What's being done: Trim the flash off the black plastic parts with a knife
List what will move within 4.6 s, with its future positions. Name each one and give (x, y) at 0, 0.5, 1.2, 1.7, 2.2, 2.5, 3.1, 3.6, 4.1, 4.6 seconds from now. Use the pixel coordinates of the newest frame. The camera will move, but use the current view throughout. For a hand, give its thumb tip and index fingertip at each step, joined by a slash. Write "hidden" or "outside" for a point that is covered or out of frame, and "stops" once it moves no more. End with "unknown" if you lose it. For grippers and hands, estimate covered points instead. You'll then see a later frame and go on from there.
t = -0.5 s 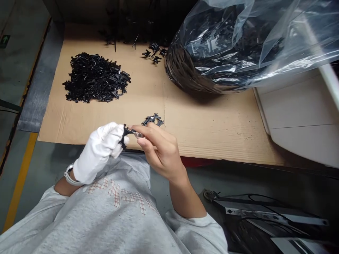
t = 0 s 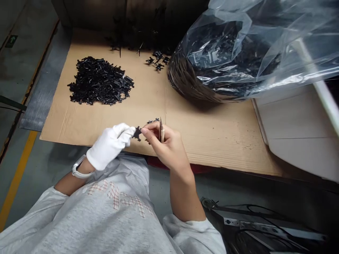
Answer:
metal utility knife: (162, 132) (164, 124) (156, 123) (141, 140) (138, 153) (140, 155) (139, 159) (140, 161) (139, 163) (165, 146)
black plastic part: (137, 133) (151, 128) hidden hidden hidden hidden hidden hidden hidden hidden
black plastic part: hidden hidden (136, 121) (137, 130) (130, 143) (133, 145) (132, 149) (134, 150) (131, 153) (132, 152)
left hand: (130, 127)/(128, 136) (121, 103)/(116, 96) (134, 119)/(131, 134) (138, 140)/(128, 147) (129, 142)/(128, 168) (134, 147)/(130, 172) (139, 149)/(129, 179) (140, 151)/(124, 177) (130, 155)/(125, 180) (139, 146)/(116, 170)
right hand: (142, 129)/(143, 136) (153, 124)/(153, 126) (133, 121)/(129, 111) (140, 143)/(133, 114) (134, 158)/(126, 147) (134, 158)/(129, 149) (133, 164)/(129, 155) (134, 169)/(133, 163) (136, 169)/(128, 162) (137, 147)/(138, 148)

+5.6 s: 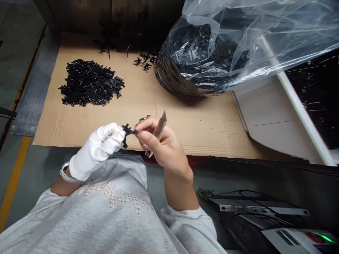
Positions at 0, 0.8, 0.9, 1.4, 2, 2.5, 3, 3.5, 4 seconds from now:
metal utility knife: (157, 133) (154, 116) (144, 110) (118, 97) (125, 118) (117, 133) (114, 134) (112, 138) (111, 143)
black plastic part: (128, 133) (145, 124) hidden hidden hidden hidden hidden hidden hidden
black plastic part: hidden hidden hidden (111, 100) (109, 111) (106, 123) (106, 131) (106, 135) (105, 139)
left hand: (126, 133)/(116, 142) (99, 115)/(98, 115) (96, 114)/(95, 114) (90, 117)/(90, 118) (101, 111)/(105, 113) (103, 119)/(110, 117) (104, 112)/(104, 123) (112, 126)/(116, 121) (114, 132)/(115, 115)
right hand: (139, 130)/(136, 134) (147, 117)/(148, 121) (137, 112)/(135, 113) (115, 101)/(112, 99) (107, 111)/(113, 114) (100, 132)/(106, 134) (113, 137)/(110, 138) (109, 140)/(109, 143) (107, 145)/(109, 150)

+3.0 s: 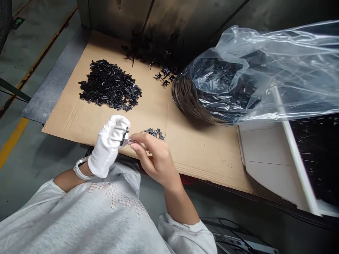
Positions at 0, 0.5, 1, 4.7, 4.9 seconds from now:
metal utility knife: (132, 142) (131, 145) (130, 150) (145, 147) (156, 139)
black plastic part: (124, 137) (123, 141) (124, 145) (124, 146) (126, 143)
left hand: (128, 119)/(124, 128) (132, 134)/(136, 129) (135, 140)/(138, 123) (134, 146)/(139, 120) (134, 144)/(142, 122)
right hand: (131, 145)/(127, 144) (129, 147)/(126, 149) (127, 151)/(126, 157) (135, 153)/(136, 153) (124, 143)/(134, 136)

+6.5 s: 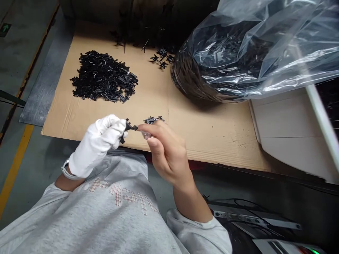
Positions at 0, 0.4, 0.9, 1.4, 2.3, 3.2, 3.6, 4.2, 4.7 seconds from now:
metal utility knife: (147, 135) (155, 120) (153, 118) (132, 102) (134, 129) (131, 141) (130, 142) (131, 145) (130, 149)
black plastic part: (128, 128) (129, 133) (145, 124) hidden hidden hidden hidden hidden hidden
black plastic part: hidden hidden hidden (126, 100) hidden (126, 136) (123, 136) (124, 138) (124, 144)
left hand: (124, 121)/(122, 135) (126, 125)/(117, 140) (109, 113)/(108, 113) (98, 108)/(98, 112) unknown
right hand: (148, 137)/(133, 131) (156, 125)/(139, 123) (145, 122)/(145, 125) (129, 102)/(127, 102) (130, 131)/(128, 134) (125, 144)/(129, 152) (123, 146)/(129, 153) (126, 147)/(130, 155) (125, 153)/(130, 160)

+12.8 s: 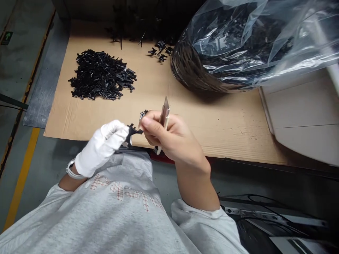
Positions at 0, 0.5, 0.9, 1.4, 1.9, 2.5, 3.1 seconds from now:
metal utility knife: (163, 125) (160, 116) (126, 95) (130, 93) (126, 124) (137, 143) (137, 145)
black plastic part: (132, 133) (141, 120) hidden hidden hidden hidden hidden
black plastic part: hidden hidden hidden (120, 102) (112, 117) (124, 135) (128, 141)
left hand: (128, 128)/(125, 140) (121, 120)/(115, 117) (94, 111)/(91, 111) (99, 104)/(107, 116) (110, 112)/(113, 115) (118, 119)/(122, 143) (130, 119)/(130, 149)
right hand: (139, 118)/(142, 132) (143, 115)/(144, 122) (122, 100)/(125, 100) (123, 100)/(124, 103) (108, 120)/(115, 124) (135, 146)/(132, 149) (131, 146)/(139, 158)

